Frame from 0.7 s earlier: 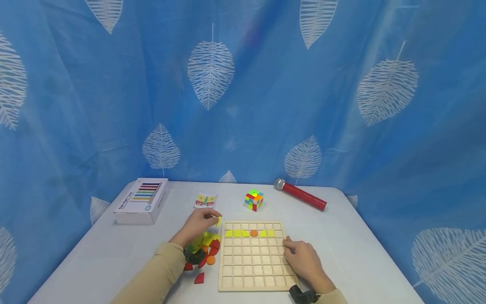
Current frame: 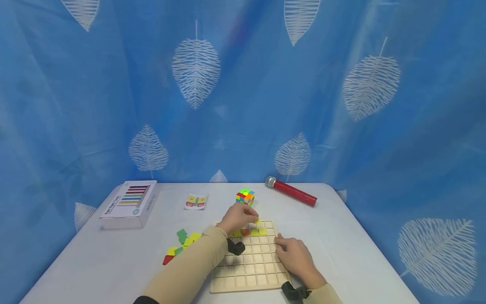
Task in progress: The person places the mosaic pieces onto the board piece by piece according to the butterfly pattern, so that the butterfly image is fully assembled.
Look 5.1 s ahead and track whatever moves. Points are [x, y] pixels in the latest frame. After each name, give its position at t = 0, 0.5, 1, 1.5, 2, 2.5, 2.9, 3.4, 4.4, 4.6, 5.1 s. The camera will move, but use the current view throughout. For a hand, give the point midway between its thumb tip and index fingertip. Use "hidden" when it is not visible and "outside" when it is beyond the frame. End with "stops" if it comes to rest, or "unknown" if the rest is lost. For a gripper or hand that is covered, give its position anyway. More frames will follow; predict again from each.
yellow mosaic tile: [258, 223] [271, 227] [272, 231] stops
yellow square tile: hidden hidden hidden hidden hidden [172, 251] [172, 249] [172, 247] [192, 239] [206, 239] [219, 239]
left hand: [259, 220] [272, 226] [271, 231] [266, 224] [179, 222] [172, 247] [172, 252] [171, 251] [192, 238] [205, 238] [219, 237]

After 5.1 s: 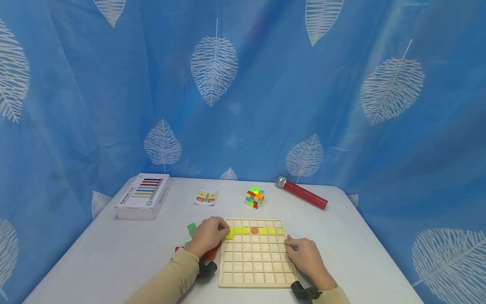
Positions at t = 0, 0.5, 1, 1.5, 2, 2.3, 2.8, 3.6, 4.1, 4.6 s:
orange round tile: [212, 256] [212, 256] [212, 256] [212, 255] [212, 255] [212, 255] [212, 255] [229, 242] [237, 237] [238, 239]
left hand: [229, 233] [229, 238] [215, 241] [214, 258] [215, 259] [215, 260] [214, 259] [230, 242] [238, 235] [239, 239]

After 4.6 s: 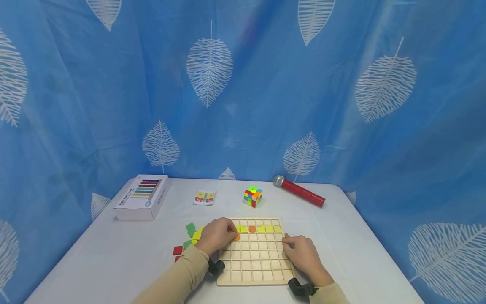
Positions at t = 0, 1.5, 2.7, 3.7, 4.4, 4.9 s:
yellow square tile: hidden [198, 235] [205, 235] [244, 234] stops
left hand: [237, 237] [197, 238] [205, 234] [244, 232] [239, 235] [190, 225]

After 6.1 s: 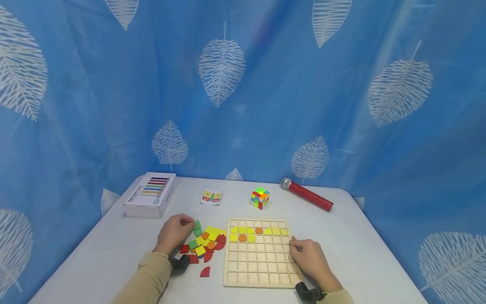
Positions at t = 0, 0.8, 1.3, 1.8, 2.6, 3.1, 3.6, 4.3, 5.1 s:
green square tile: [197, 225] [201, 222] [236, 229] [259, 235] [261, 239] stops
left hand: [194, 226] [200, 220] [235, 227] [259, 233] [260, 238] [214, 231] [212, 237] [212, 239] [216, 232]

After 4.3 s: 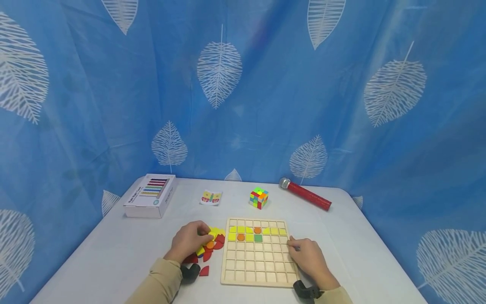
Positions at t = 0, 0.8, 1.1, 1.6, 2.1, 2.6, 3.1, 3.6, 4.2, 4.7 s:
yellow square tile: [213, 236] [216, 233] [230, 232] [264, 234] [268, 237] stops
left hand: [211, 239] [215, 231] [229, 231] [262, 232] [265, 236] [259, 233] [211, 240] [212, 246] stops

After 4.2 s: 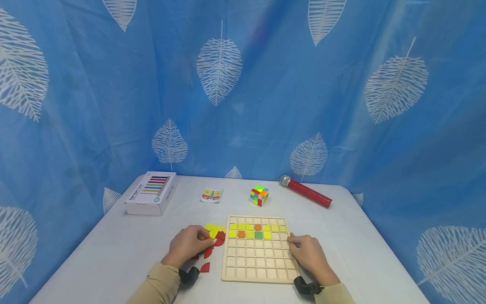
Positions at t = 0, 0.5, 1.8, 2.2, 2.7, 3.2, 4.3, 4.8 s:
orange round tile: [213, 241] [212, 241] [264, 235] [277, 235] stops
left hand: [212, 243] [212, 244] [266, 233] [278, 233] [278, 237] [208, 231] [210, 239] [210, 238]

